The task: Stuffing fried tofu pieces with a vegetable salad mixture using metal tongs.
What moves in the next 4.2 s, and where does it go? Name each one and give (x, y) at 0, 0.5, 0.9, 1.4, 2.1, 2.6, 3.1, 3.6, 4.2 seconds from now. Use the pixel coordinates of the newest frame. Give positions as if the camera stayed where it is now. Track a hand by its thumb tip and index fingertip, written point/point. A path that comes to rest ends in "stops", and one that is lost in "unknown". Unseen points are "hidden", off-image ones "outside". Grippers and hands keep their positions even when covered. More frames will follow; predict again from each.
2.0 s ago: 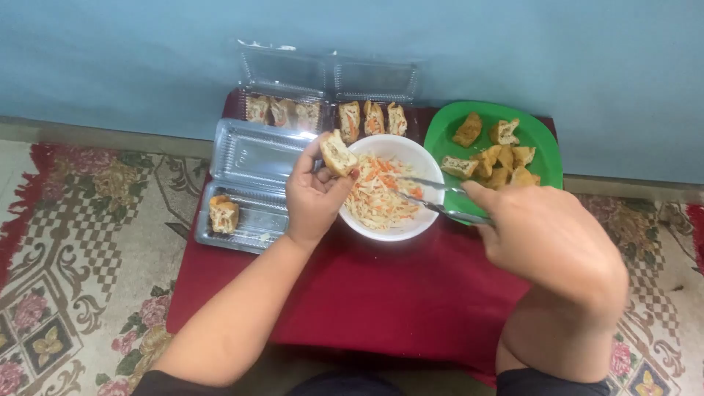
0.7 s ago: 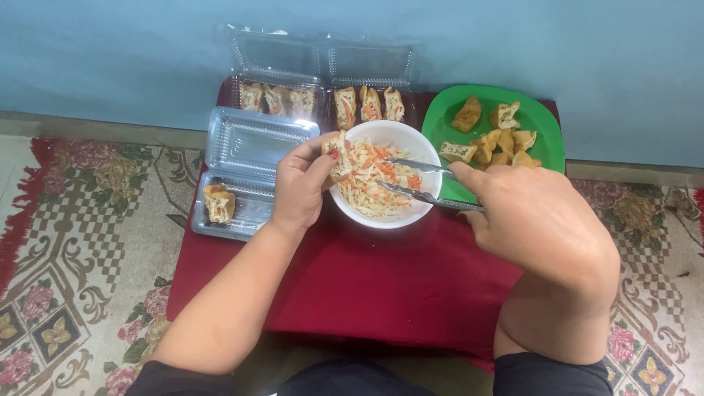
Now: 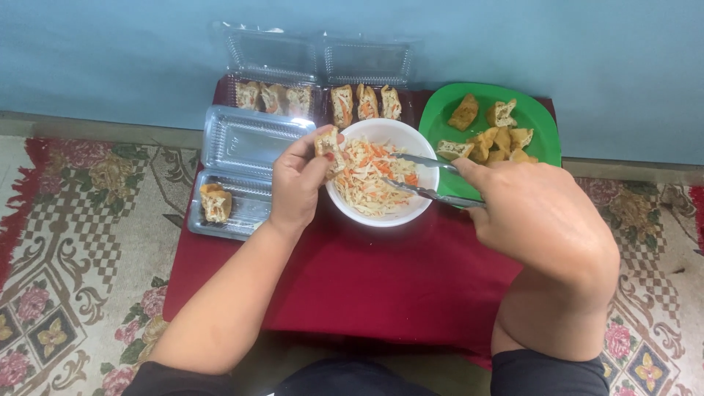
metal tongs: (437, 179) (434, 184) (422, 196) (431, 176) (427, 186) (424, 189) (428, 195) (417, 192) (386, 188)
left hand: (328, 159)/(331, 129) (331, 160)/(329, 126) (330, 166)/(322, 119) (341, 171)/(319, 114) (344, 167)/(294, 125) (354, 177)/(305, 133) (349, 174)/(306, 132) stops
right hand: (492, 207)/(471, 170) (478, 210)/(458, 171) (461, 216)/(441, 188) (472, 201)/(453, 174) (461, 211)/(448, 181) (448, 214)/(440, 190) (455, 233)/(450, 202) (442, 221)/(436, 199) (417, 228)/(405, 187)

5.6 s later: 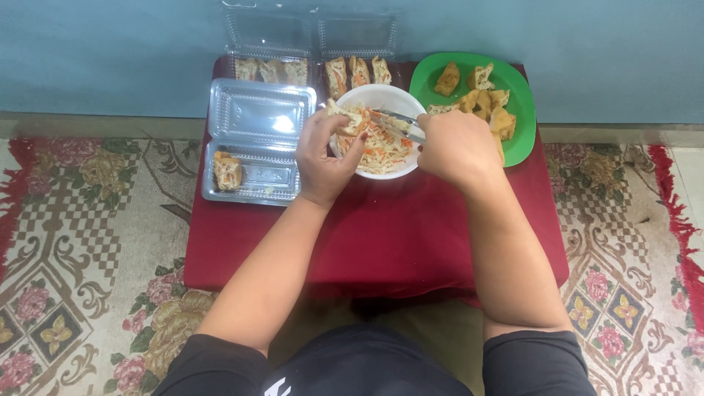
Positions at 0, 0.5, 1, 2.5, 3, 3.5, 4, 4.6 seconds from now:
metal tongs: (415, 130) (423, 135) (418, 132) (427, 137) (425, 135) (423, 129) (408, 137) (423, 145)
left hand: (367, 133)/(348, 124) (362, 134)/(330, 104) (364, 134)/(329, 101) (365, 132)/(338, 106) (364, 130)/(344, 131) (365, 132)/(345, 116) (366, 134)/(352, 134) (361, 131)/(349, 123)
right hand: (429, 154)/(428, 135) (439, 158)/(435, 131) (432, 153)/(432, 137) (450, 167)/(444, 136) (446, 168)/(445, 135) (438, 162)/(438, 123) (430, 168)/(424, 132) (445, 168)/(441, 137)

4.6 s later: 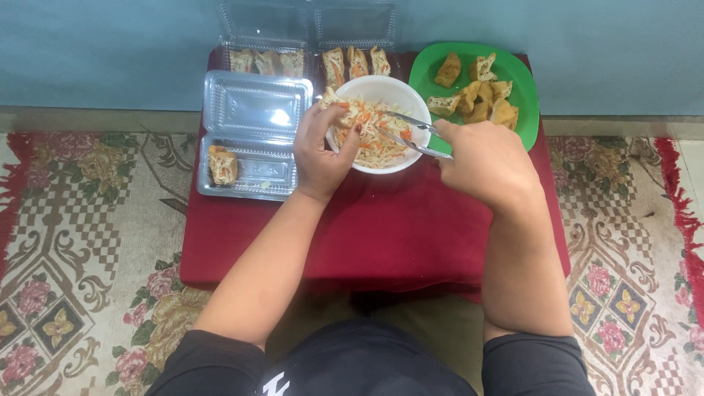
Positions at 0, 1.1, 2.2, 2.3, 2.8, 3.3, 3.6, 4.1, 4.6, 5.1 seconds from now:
fried tofu piece: (337, 109) (342, 114) (344, 108) (345, 109) (340, 105) (345, 90) (338, 94) (338, 104) (333, 100) (331, 102)
metal tongs: (422, 137) (419, 125) (411, 113) (412, 112) (412, 111) (416, 110) (418, 108) (417, 112) (421, 113) (434, 105)
left hand: (358, 123)/(345, 115) (356, 131)/(330, 101) (359, 129)/(349, 113) (358, 130)/(351, 114) (337, 119)/(326, 87) (344, 101)/(336, 75) (335, 105)/(329, 80) (338, 105)/(330, 91) stops
right hand: (445, 161)/(441, 129) (450, 155)/(431, 123) (416, 146)/(427, 100) (415, 144)/(426, 102) (410, 139)/(425, 100) (413, 136)/(431, 98) (413, 133)/(430, 97) (413, 131)/(430, 94) (416, 130)/(432, 93) (425, 131)/(441, 97)

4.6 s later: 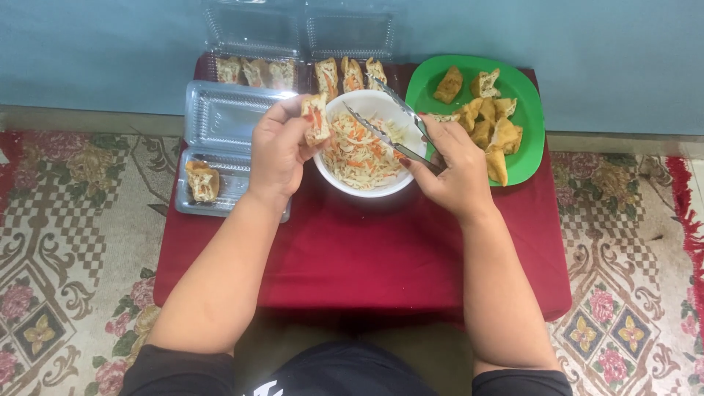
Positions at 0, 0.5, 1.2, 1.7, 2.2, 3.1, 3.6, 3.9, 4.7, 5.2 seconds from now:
metal tongs: (406, 135) (420, 127) (411, 152) (388, 151) (432, 109) (405, 146) (407, 135) (426, 125) (400, 127) (412, 141)
left hand: (319, 124)/(308, 110) (318, 123)/(308, 108) (313, 122)/(307, 104) (310, 123)/(306, 101) (317, 133)/(313, 98) (322, 128)/(309, 98) (316, 132)/(310, 95) (322, 132)/(314, 92) (312, 124)/(308, 96) (317, 129)/(307, 104)
right hand: (401, 153)/(418, 114) (410, 155)/(428, 119) (424, 179)/(431, 144) (403, 170)/(401, 150) (463, 135)/(450, 94) (426, 163)/(420, 144) (438, 150)/(436, 139) (462, 144)/(451, 122) (427, 149)/(433, 125) (444, 160)/(435, 130)

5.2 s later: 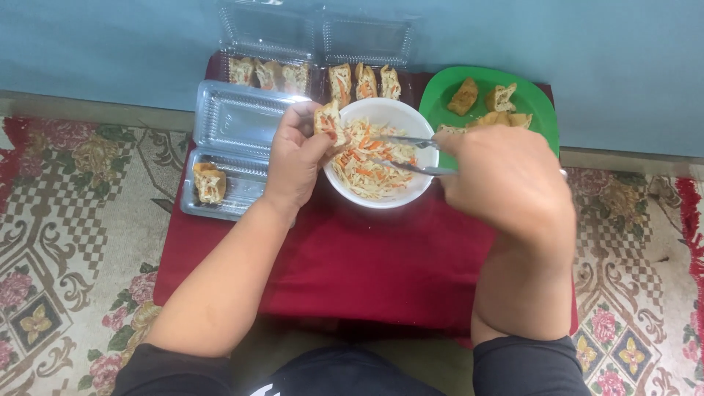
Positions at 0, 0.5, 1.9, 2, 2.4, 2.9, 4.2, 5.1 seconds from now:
metal tongs: (427, 156) (411, 161) (413, 149) (412, 145) (398, 141) (402, 140) (426, 160) (415, 137)
left hand: (329, 137)/(320, 110) (334, 133)/(322, 107) (319, 128)/(322, 105) (315, 126)/(322, 106) (327, 133)/(326, 107) (332, 135)/(326, 109) (333, 133)/(327, 118) (322, 127)/(330, 106)
right hand: (459, 178)/(450, 146) (435, 181)/(425, 162) (461, 172)/(443, 141) (450, 170)/(442, 145) (426, 161)/(430, 139) (436, 165)/(436, 135) (460, 180)/(446, 153) (450, 153)/(431, 119)

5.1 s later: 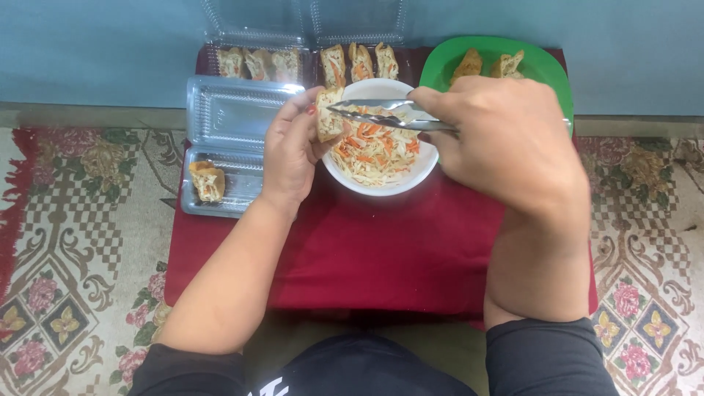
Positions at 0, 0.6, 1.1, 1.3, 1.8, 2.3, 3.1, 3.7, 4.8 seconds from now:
fried tofu piece: (329, 113) (329, 117) (326, 114) (324, 114) (316, 122) (324, 120) (331, 122) (327, 122) (327, 117)
metal tongs: (406, 114) (405, 122) (419, 122) (413, 125) (408, 129) (410, 129) (398, 122) (404, 117) (424, 119)
left hand: (311, 113)/(318, 89) (309, 113)/(321, 95) (323, 123)/(319, 95) (322, 120)/(318, 95) (311, 123)/(317, 98) (311, 125)/(325, 91) (324, 124)/(331, 94) (325, 117)/(330, 97) (312, 127)/(324, 90)
right hand: (445, 129)/(423, 94) (436, 138)/(415, 99) (449, 151)/(438, 100) (439, 146)/(429, 98) (436, 151)/(424, 102) (444, 145)/(427, 105) (431, 137)/(418, 104) (436, 139)/(424, 96) (458, 143)/(459, 113)

